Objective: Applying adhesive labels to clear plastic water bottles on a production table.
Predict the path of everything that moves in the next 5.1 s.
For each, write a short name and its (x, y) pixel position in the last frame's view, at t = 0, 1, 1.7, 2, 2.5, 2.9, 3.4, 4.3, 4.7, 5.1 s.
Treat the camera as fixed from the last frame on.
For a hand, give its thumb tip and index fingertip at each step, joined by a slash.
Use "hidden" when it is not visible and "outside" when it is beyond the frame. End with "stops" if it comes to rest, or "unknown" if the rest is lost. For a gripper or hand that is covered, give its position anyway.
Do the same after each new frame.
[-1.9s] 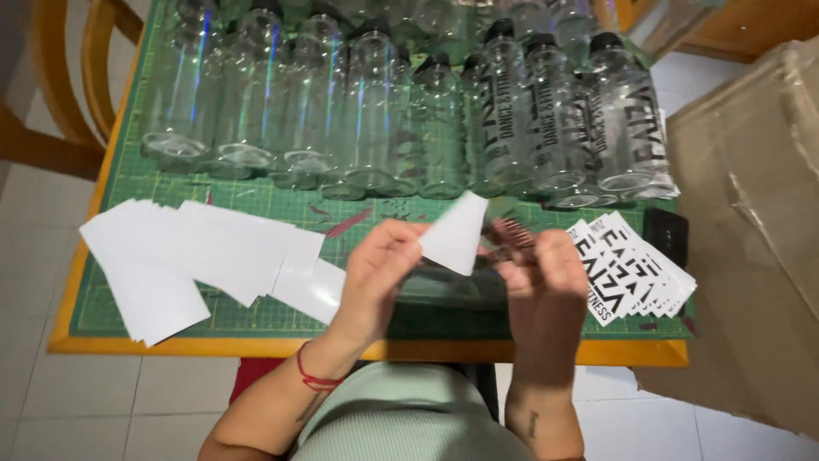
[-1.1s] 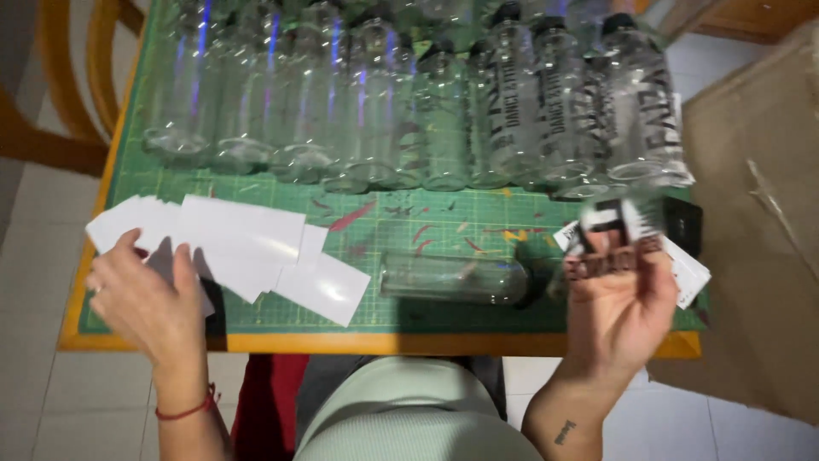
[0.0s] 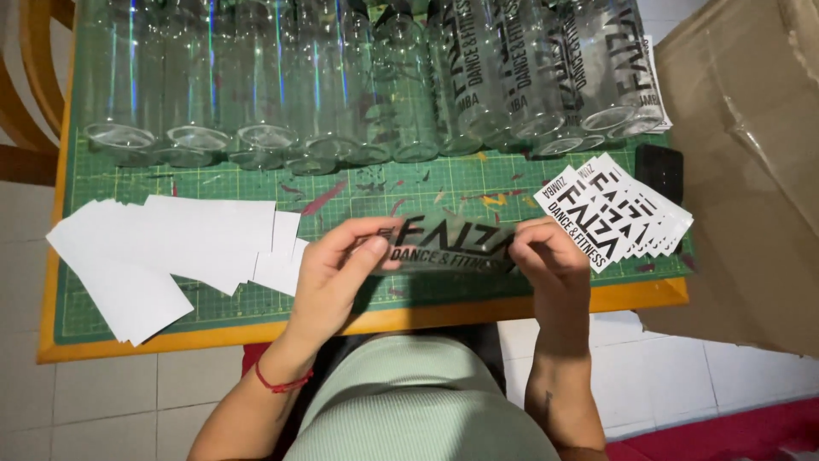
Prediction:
clear plastic bottle with black cap: (448, 256) (431, 261) stops
clear FAIZA logo label: (448, 243) (431, 264) (430, 259) stops
left hand: (383, 242)/(398, 220) (371, 256)/(367, 259) (374, 252)/(368, 255) (371, 252)/(366, 254) (371, 251)/(365, 254) (373, 252)/(365, 255) stops
right hand: (512, 243)/(513, 251) (486, 251)/(495, 260) (482, 246)/(492, 256) stops

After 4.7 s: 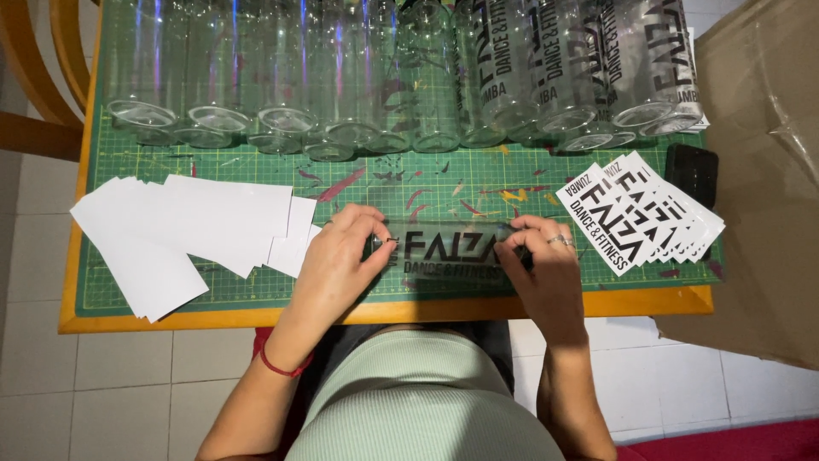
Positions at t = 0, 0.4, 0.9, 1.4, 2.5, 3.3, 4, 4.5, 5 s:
clear plastic bottle with black cap: (445, 250) (446, 250) (446, 248) (448, 246) (453, 238) stops
clear FAIZA logo label: (447, 251) (446, 252) (447, 250) (448, 248) (453, 239) stops
left hand: (392, 246)/(383, 243) (393, 246)/(383, 242) (391, 248)/(378, 240) (380, 242)/(380, 236) (385, 266)/(381, 235) (388, 263)/(386, 230) (388, 263)/(405, 219) (386, 263)/(398, 211) (385, 263)/(399, 210)
right hand: (498, 244)/(510, 253) (498, 245)/(510, 252) (497, 245)/(511, 251) (508, 245)/(527, 235) (479, 266)/(501, 225) (392, 274)/(402, 222) (402, 277)/(413, 223) (501, 246)/(529, 206) (433, 290)/(459, 234)

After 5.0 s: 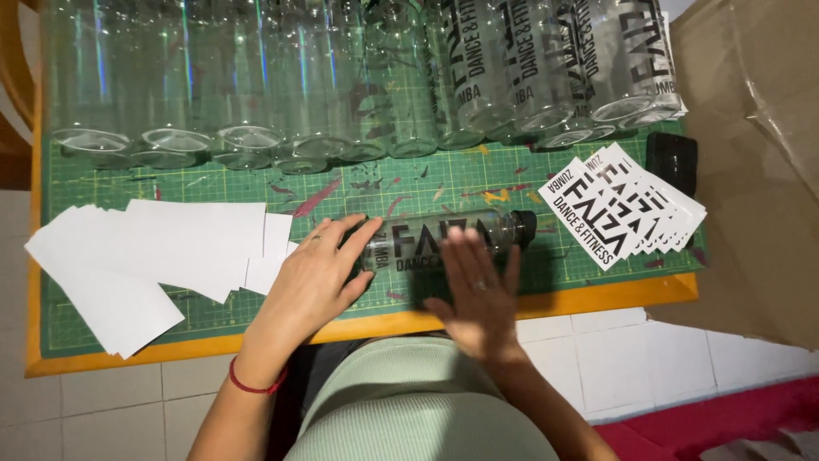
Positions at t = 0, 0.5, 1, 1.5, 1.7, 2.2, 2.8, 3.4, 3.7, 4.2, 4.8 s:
clear plastic bottle with black cap: (438, 241) (436, 239) (437, 240) (436, 241) (438, 241) (435, 242) (437, 237) (432, 234) (434, 238) (382, 240) (415, 130)
clear FAIZA logo label: (435, 243) (433, 241) (433, 241) (435, 243) (435, 241) (431, 242) (435, 238) (432, 235) (434, 240) (372, 247) (401, 136)
left hand: (367, 277)/(378, 222) (365, 275)/(374, 221) (365, 275)/(377, 221) (366, 276)/(376, 223) (366, 276)/(377, 222) (366, 275)/(378, 220) (426, 250)/(430, 209) (395, 272)/(393, 210) (384, 278)/(388, 217) (327, 313)/(305, 241) (404, 272)/(400, 201)
right hand: (419, 301)/(441, 242) (382, 323)/(398, 259) (394, 322)/(407, 263) (462, 295)/(471, 253) (399, 308)/(404, 264) (423, 265)/(424, 222) (420, 265)/(437, 204) (458, 266)/(454, 202) (475, 270)/(468, 204) (502, 261)/(540, 194) (405, 248)/(440, 228)

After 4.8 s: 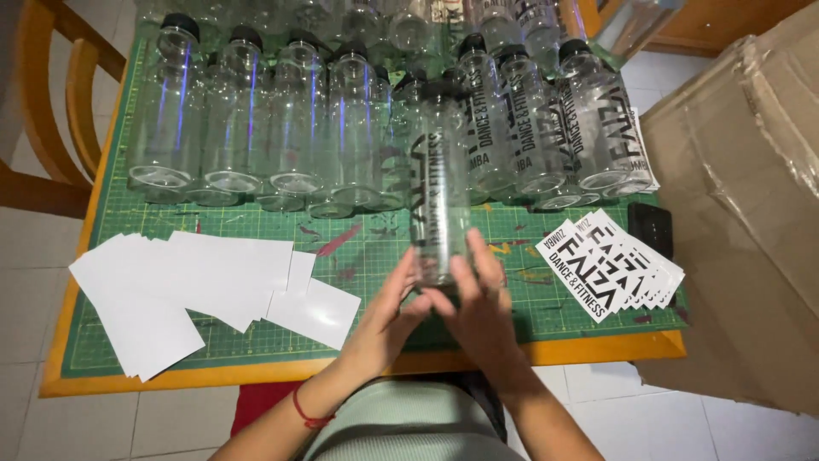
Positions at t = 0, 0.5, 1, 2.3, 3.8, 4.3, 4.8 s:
clear plastic bottle with black cap: (438, 186) (435, 132) (437, 127) (444, 128) stops
clear plastic bottle with black cap: (354, 125) (354, 125) (354, 125) (354, 125) (435, 274) (438, 274) (442, 269)
clear FAIZA logo label: (427, 190) (425, 143) (425, 137) (431, 135) stops
clear FAIZA logo label: (580, 271) (580, 271) (580, 271) (580, 271) (580, 271) (579, 261) (595, 256)
left hand: (429, 298)/(424, 242) (417, 293)/(405, 246) (419, 296)/(410, 253) (400, 289)/(402, 293) (374, 300)/(410, 267) (387, 311)/(400, 261) (385, 307)/(396, 258)
right hand: (422, 285)/(458, 265) (443, 205)/(448, 172) (446, 190)/(436, 167) (361, 193)/(334, 173) (562, 282)/(582, 258) (560, 277)/(583, 251) (567, 271)/(600, 251)

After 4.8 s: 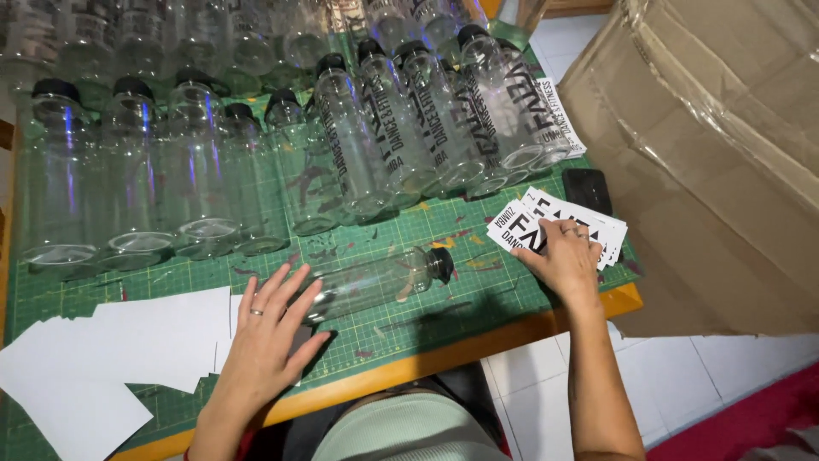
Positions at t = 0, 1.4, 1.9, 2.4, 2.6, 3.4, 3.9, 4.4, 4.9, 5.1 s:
clear plastic bottle with black cap: (374, 283) (361, 294) (361, 294) (361, 294) (361, 294) (357, 298) (364, 305) (364, 317) (323, 340) (323, 340)
clear FAIZA logo label: (527, 233) (474, 291) (359, 317) (446, 373) (430, 392) (419, 337) (420, 323) (393, 346) (384, 345) (392, 347)
white label backing sheet: hidden (476, 288) (363, 312) (447, 361) (431, 383) (421, 328) (422, 315) (395, 336) (391, 334) (399, 334)
left hand: (325, 334)/(322, 284) (381, 355)/(372, 297) (298, 315)/(308, 306) (421, 354)/(425, 348) (393, 345)/(400, 347) (386, 309)/(398, 279) (350, 314)/(326, 264) (334, 329)/(304, 274) (351, 331)/(357, 315) (375, 326)/(377, 317)
right hand: (513, 252)/(541, 224) (490, 279)/(499, 269) (501, 281)/(500, 289) (447, 351)/(458, 308) (430, 367)/(433, 373) (424, 328)/(410, 312) (422, 313)/(432, 329) (393, 334)/(375, 310) (394, 327)/(402, 295) (398, 356)/(398, 343)

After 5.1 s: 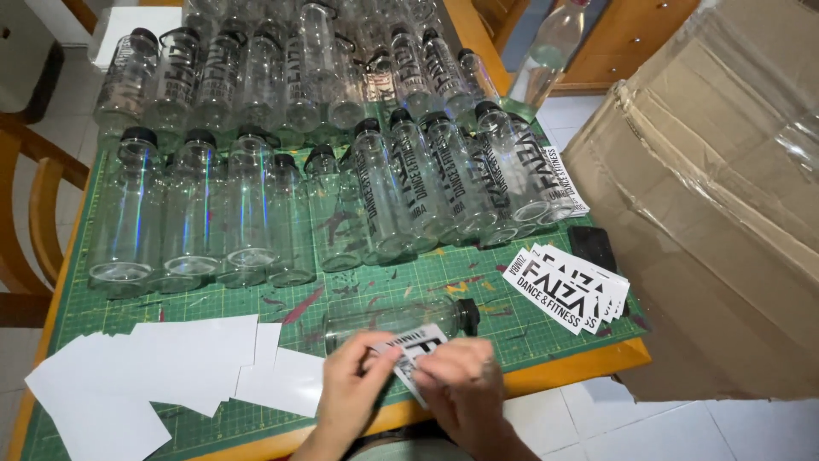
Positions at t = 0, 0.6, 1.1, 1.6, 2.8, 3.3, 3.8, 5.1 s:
clear FAIZA logo label: (420, 359) (444, 343) (444, 335) (441, 332) (416, 355) (415, 356) (413, 363) (448, 334)
white label backing sheet: (420, 359) (443, 342) (443, 335) (440, 331) (414, 353) (413, 354) (398, 368) (102, 401)
left hand: (396, 352)/(398, 345) (427, 416)/(435, 354) (436, 437)/(433, 356) (431, 431)/(434, 357) (401, 386)/(407, 378) (402, 388)/(406, 378) (383, 381)/(387, 385) (338, 408)/(365, 354)
right hand: (421, 375)/(421, 363) (430, 376)/(436, 360) (442, 371)/(438, 362) (442, 369)/(439, 361) (420, 385)/(416, 374) (418, 384)/(416, 376) (441, 372)/(429, 378) (478, 396)/(470, 376)

